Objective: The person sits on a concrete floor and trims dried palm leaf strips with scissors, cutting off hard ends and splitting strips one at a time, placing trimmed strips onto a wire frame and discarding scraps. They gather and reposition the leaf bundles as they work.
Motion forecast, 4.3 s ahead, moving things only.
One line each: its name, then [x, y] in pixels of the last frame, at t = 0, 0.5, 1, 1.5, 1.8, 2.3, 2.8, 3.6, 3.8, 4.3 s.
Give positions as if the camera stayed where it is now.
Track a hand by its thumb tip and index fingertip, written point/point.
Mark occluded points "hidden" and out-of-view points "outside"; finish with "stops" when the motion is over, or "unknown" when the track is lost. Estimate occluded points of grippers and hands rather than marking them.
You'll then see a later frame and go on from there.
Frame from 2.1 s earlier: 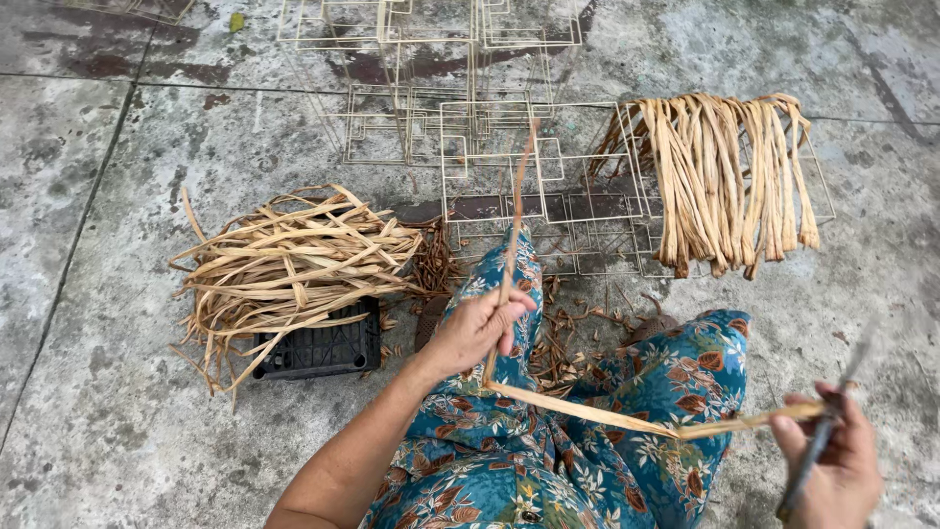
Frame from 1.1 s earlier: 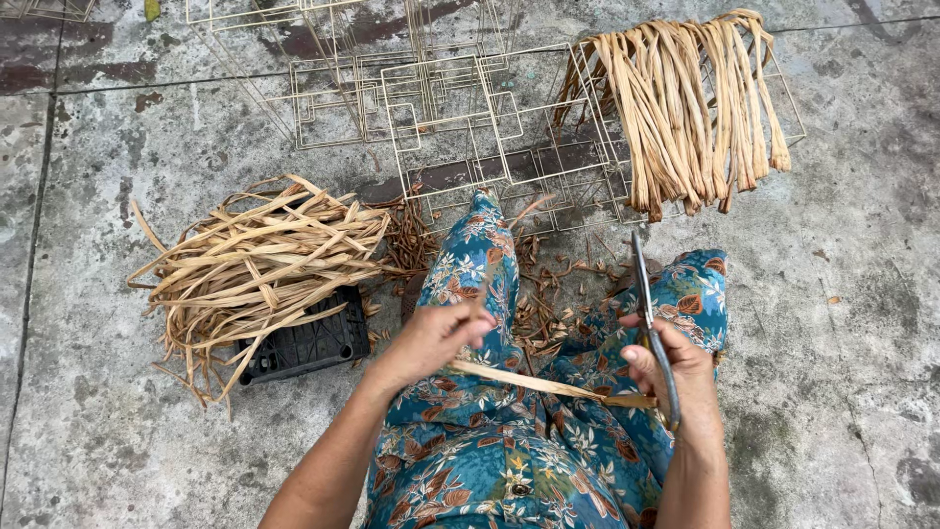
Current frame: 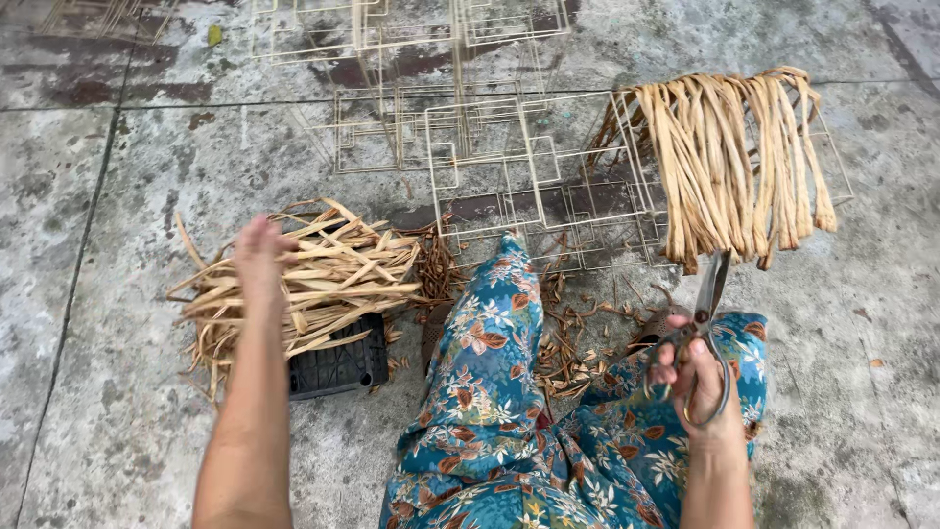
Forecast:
large metal scissors: [699, 329] [724, 334] [732, 331] [724, 324] [724, 319] [716, 323] [734, 360] [656, 377] [613, 402] [606, 408]
dried palm leaf strip: hidden hidden [642, 166] [653, 157] [669, 9] [390, 256] [460, 381] [455, 384] [457, 386] [459, 398]
left hand: [274, 226]/[265, 214] [627, 262]/[632, 257] [665, 251]/[656, 255] [661, 231]/[653, 229] [621, 198]/[628, 172] [574, 359]/[581, 329] [616, 381]/[609, 352] [573, 338]/[586, 324] [556, 332]/[572, 321] [578, 353]/[583, 338]
right hand: [700, 341]/[673, 320] [743, 354]/[696, 321] [742, 353]/[699, 321] [731, 339]/[695, 312] [731, 331]/[697, 305] [707, 335]/[687, 309] [647, 401]/[693, 330] [598, 409]/[640, 335] [566, 415]/[619, 347] [561, 423]/[600, 357]

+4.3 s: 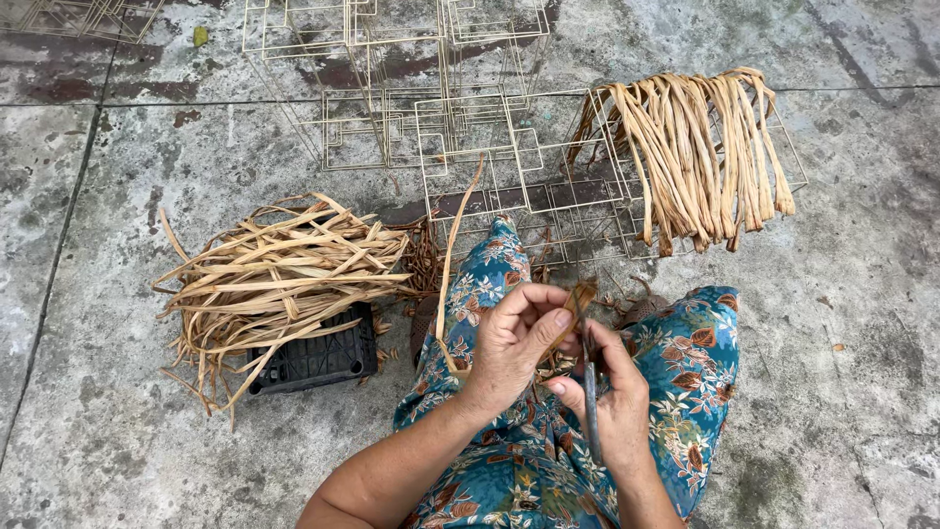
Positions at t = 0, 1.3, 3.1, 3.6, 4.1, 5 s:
large metal scissors: [589, 370] [739, 343] hidden hidden hidden [697, 283]
dried palm leaf strip: [451, 367] [525, 398] [500, 297] [198, 152] hidden hidden
left hand: [563, 316]/[567, 303] [491, 273]/[454, 234] [481, 322]/[486, 305] [182, 169]/[171, 138] [394, 251]/[391, 226] [636, 253]/[638, 238]
right hand: [548, 385]/[583, 324] [679, 358]/[700, 322] unknown

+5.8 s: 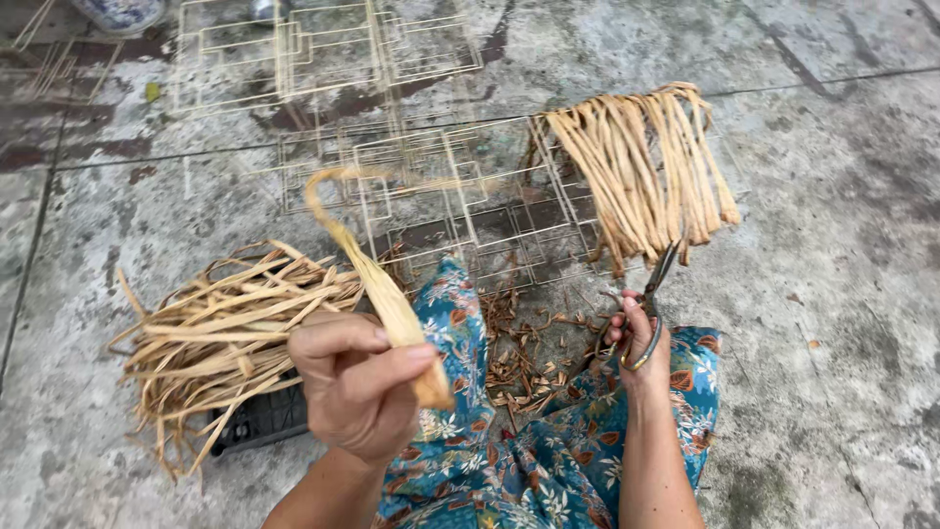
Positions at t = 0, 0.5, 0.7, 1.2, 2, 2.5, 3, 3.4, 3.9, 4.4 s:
large metal scissors: [648, 298] [555, 384] [542, 402] [556, 389] [742, 391] [739, 453] [594, 399] [581, 409] [590, 381] [648, 336]
dried palm leaf strip: [317, 206] [375, 411] [377, 415] [378, 423] [534, 392] [474, 450] [433, 480] [428, 488] [402, 442] [269, 394]
left hand: [437, 325]/[432, 325] [481, 327]/[491, 308] [497, 343]/[503, 328] [521, 361]/[525, 352] [583, 414]/[604, 412] [429, 314]/[458, 309] [483, 393]/[501, 390] [471, 391]/[484, 392] [507, 438]/[504, 373] [225, 304]/[242, 286]
right hand: [629, 300]/[625, 293] [517, 408]/[552, 343] [498, 429]/[542, 354] [515, 427]/[542, 373] [737, 401]/[763, 368] [692, 476]/[678, 416] [578, 441]/[581, 397] [560, 435]/[563, 415] [563, 402]/[561, 379] [629, 342]/[620, 330]

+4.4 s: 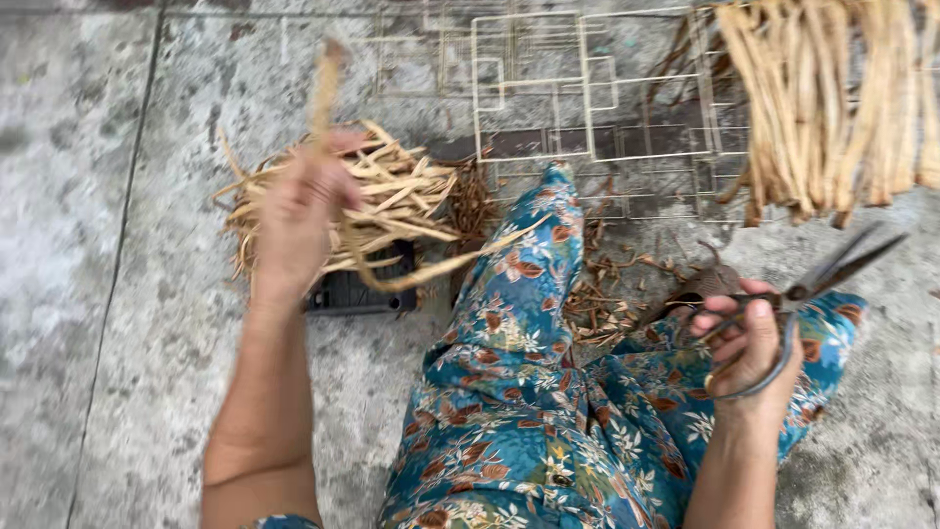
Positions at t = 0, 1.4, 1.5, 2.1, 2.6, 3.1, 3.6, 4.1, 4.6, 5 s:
large metal scissors: [786, 300] [785, 277] [787, 278] [779, 274] [759, 271] [798, 344] [786, 366] [769, 365] [761, 341] [779, 343]
dried palm leaf strip: hidden [740, 73] [747, 80] [744, 5] [430, 143] [478, 322] [484, 321] [470, 318] [477, 329] [478, 328]
left hand: [338, 172]/[355, 155] [747, 186]/[763, 183] [741, 185]/[765, 179] [701, 77]/[694, 70] [386, 344]/[347, 307] [635, 328]/[642, 311] [653, 370]/[651, 335] [629, 346]/[618, 327] [643, 361]/[644, 339] [647, 347]/[639, 331]
right hand: [760, 302]/[747, 286] [771, 276]/[749, 266] [771, 276]/[749, 267] [764, 269]/[747, 259] [741, 268]/[734, 256] [683, 350]/[742, 308] [671, 364]/[725, 326] [650, 354]/[714, 323] [660, 351]/[708, 310] [680, 351]/[727, 312]

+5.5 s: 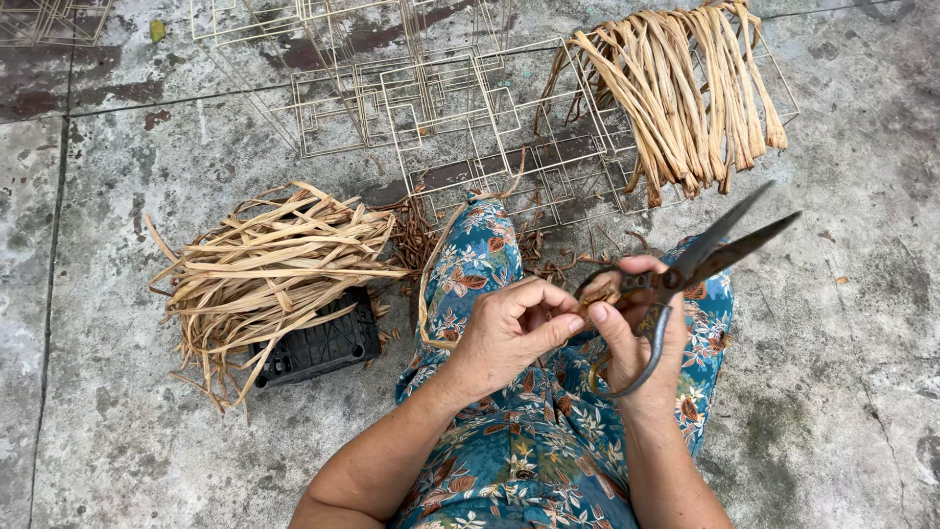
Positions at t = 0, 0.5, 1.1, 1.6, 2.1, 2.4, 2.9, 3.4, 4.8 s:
large metal scissors: [670, 282] [572, 336] [584, 316] [702, 289] [692, 336] [687, 358] [561, 330] [576, 320] [715, 266]
dried palm leaf strip: [427, 341] [425, 341] [426, 342] [468, 333] [559, 349] [455, 404] [428, 428] [426, 433] [394, 283]
left hand: [576, 321]/[571, 308] [552, 289]/[542, 285] [559, 294]/[549, 291] [593, 378]/[598, 384] [427, 228]/[441, 223] [450, 255]/[473, 247] [476, 325]/[505, 309] [479, 341]/[505, 326] [377, 308]/[380, 306]
right hand: [591, 310]/[629, 265] [529, 352]/[572, 290] [550, 345]/[564, 314] [643, 316]/[660, 278] [880, 417]/[871, 422] [657, 372]/[656, 312] [561, 359]/[534, 328] [558, 353]/[552, 316] [716, 278]/[692, 277]

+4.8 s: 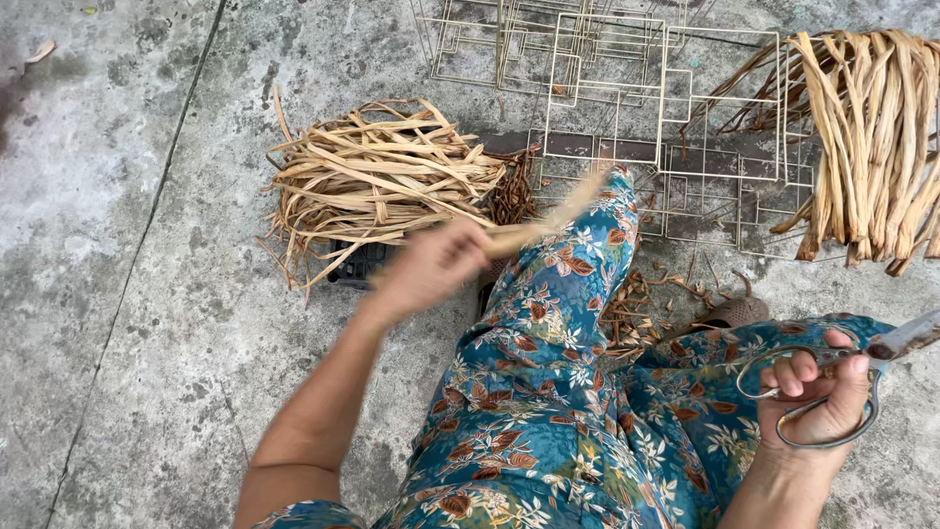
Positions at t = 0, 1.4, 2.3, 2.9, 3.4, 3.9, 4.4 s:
large metal scissors: [867, 356] [854, 303] [826, 298] [830, 307] [875, 424] outside [905, 428]
dried palm leaf strip: hidden [844, 102] outside [918, 268] [731, 287] [687, 364] [668, 456]
left hand: [481, 258]/[484, 257] [828, 215]/[843, 209] outside [810, 337]/[830, 334] [731, 345]/[766, 339] [734, 426]/[766, 449] [747, 389]/[768, 409]
right hand: [863, 368]/[829, 355] [847, 300]/[820, 285] [824, 288]/[798, 274] [802, 303]/[799, 287] [763, 400]/[857, 365] [854, 424]/outside [796, 403]/[866, 377]

